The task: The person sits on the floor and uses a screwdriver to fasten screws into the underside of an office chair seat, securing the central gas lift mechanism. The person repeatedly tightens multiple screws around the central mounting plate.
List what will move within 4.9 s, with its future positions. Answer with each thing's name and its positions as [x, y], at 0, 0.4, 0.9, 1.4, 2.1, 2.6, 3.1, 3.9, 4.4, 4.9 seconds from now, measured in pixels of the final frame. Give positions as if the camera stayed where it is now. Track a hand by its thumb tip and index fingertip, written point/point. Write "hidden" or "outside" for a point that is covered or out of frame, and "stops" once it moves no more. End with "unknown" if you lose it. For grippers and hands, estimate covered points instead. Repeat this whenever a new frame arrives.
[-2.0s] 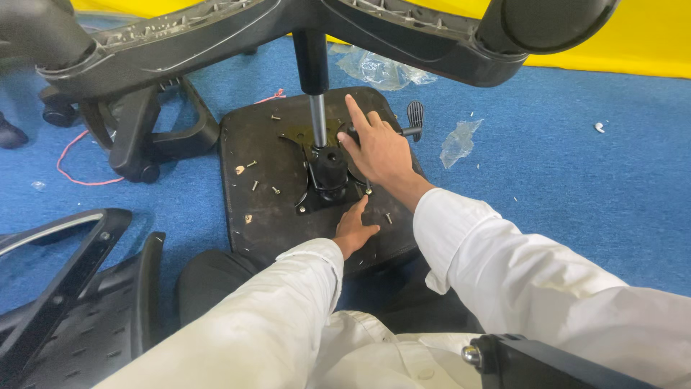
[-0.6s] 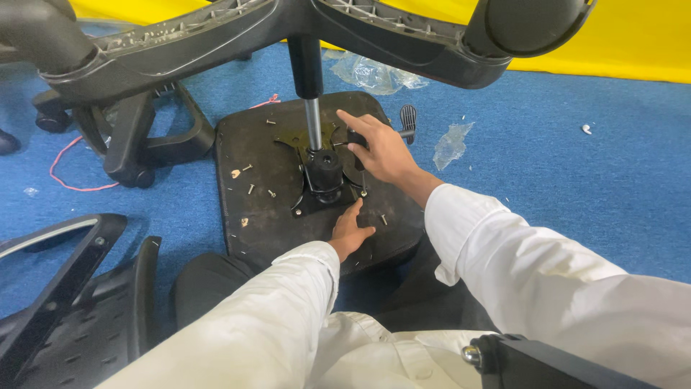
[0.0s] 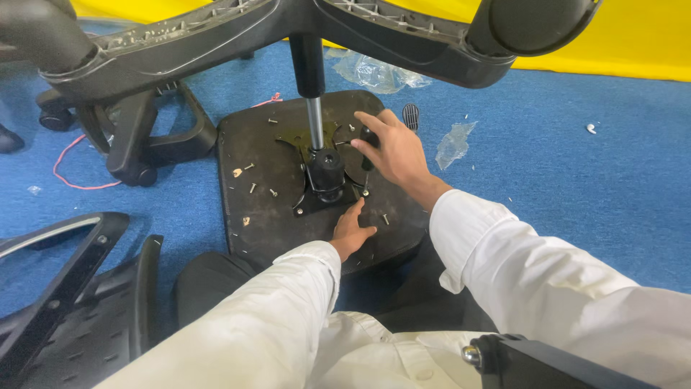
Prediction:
right hand: [356, 147]/[360, 110] [353, 154]/[352, 117] [350, 145]/[356, 110] [350, 135]/[349, 107] [356, 137]/[365, 106] [345, 133]/[362, 123] [347, 134]/[354, 119] [354, 141]/[347, 104] [354, 145]/[355, 113] [356, 136]/[369, 108]

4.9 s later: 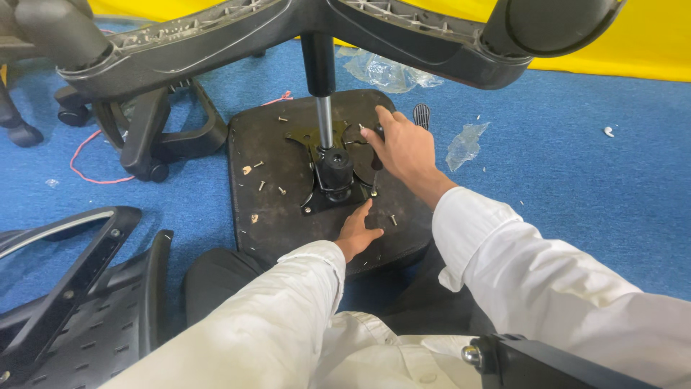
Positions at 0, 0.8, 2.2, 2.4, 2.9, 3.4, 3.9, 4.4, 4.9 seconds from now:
right hand: [366, 134]/[380, 106] [363, 137]/[371, 101] [362, 142]/[365, 105] [357, 138]/[359, 108] [359, 135]/[354, 100] [366, 136]/[361, 110] [368, 138]/[368, 109] [364, 142]/[361, 103] [367, 144]/[366, 113]

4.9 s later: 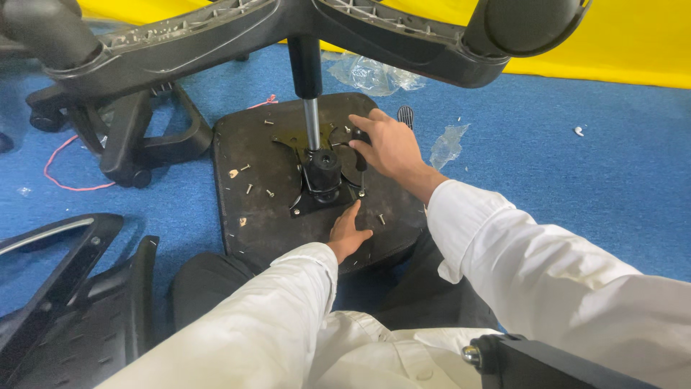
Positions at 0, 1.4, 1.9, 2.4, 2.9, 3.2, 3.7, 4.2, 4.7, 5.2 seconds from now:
left hand: [370, 233]/[356, 200] [370, 253]/[368, 218] [371, 253]/[367, 219] [372, 256]/[368, 219] stops
right hand: [355, 145]/[355, 114] [357, 160]/[346, 124] [357, 144]/[355, 119] [363, 148]/[353, 108] [361, 147]/[358, 118] [358, 153]/[352, 112] [356, 150]/[353, 122] [351, 148]/[355, 99] [354, 135]/[352, 112] [363, 141]/[369, 107]

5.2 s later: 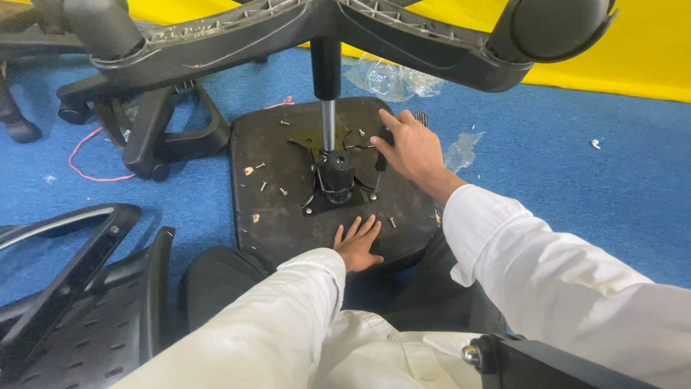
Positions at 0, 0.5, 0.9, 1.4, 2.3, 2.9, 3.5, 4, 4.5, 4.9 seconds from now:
right hand: [376, 144]/[383, 110] [368, 143]/[376, 107] [368, 139]/[371, 114] [371, 152]/[361, 117] [375, 157]/[368, 119] [370, 152]/[377, 125] [370, 151]/[381, 124] [364, 154]/[382, 131] stops

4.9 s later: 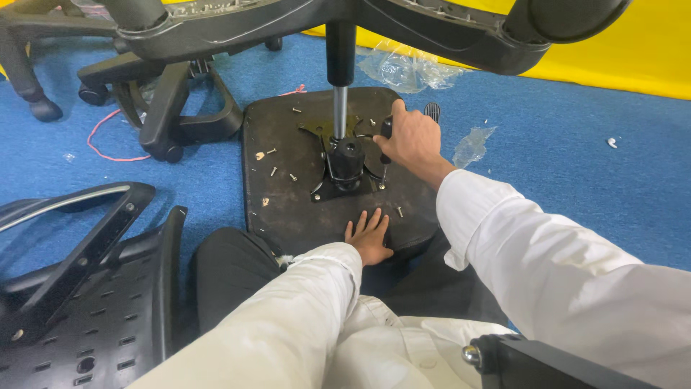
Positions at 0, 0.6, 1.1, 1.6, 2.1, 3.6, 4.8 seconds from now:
black-handled screwdriver: [385, 155] [401, 160] [386, 224] [384, 235] [380, 232] [467, 172] [470, 175]
silver screw: [399, 212] [399, 212] [399, 212] [399, 212] [382, 210] [432, 200] [440, 201]
left hand: [389, 255]/[385, 216] [372, 218]/[378, 213] [333, 210]/[334, 209] [391, 213]/[384, 199] [380, 213]/[377, 210] [428, 206]/[427, 203] [435, 206]/[437, 204]
right hand: [376, 140]/[398, 119] [398, 146]/[418, 135] [401, 225]/[402, 221] [385, 259]/[381, 235] [385, 254]/[386, 236] [473, 165]/[486, 150] [478, 168]/[491, 149]

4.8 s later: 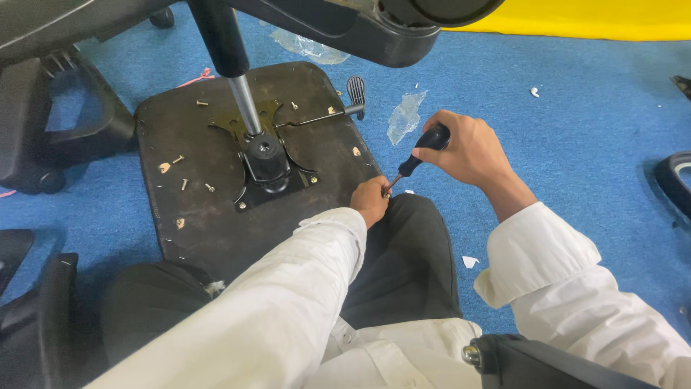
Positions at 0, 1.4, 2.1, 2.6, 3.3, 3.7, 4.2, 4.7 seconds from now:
black-handled screwdriver: [412, 163] [409, 168] [399, 167] [398, 167] stops
right hand: [419, 155]/[431, 132] [421, 171]/[415, 148] [415, 166]/[402, 146] [418, 163]/[402, 145] [398, 160]/[382, 140] [403, 155]/[393, 136] [406, 160]/[396, 147] [406, 160]/[396, 146]

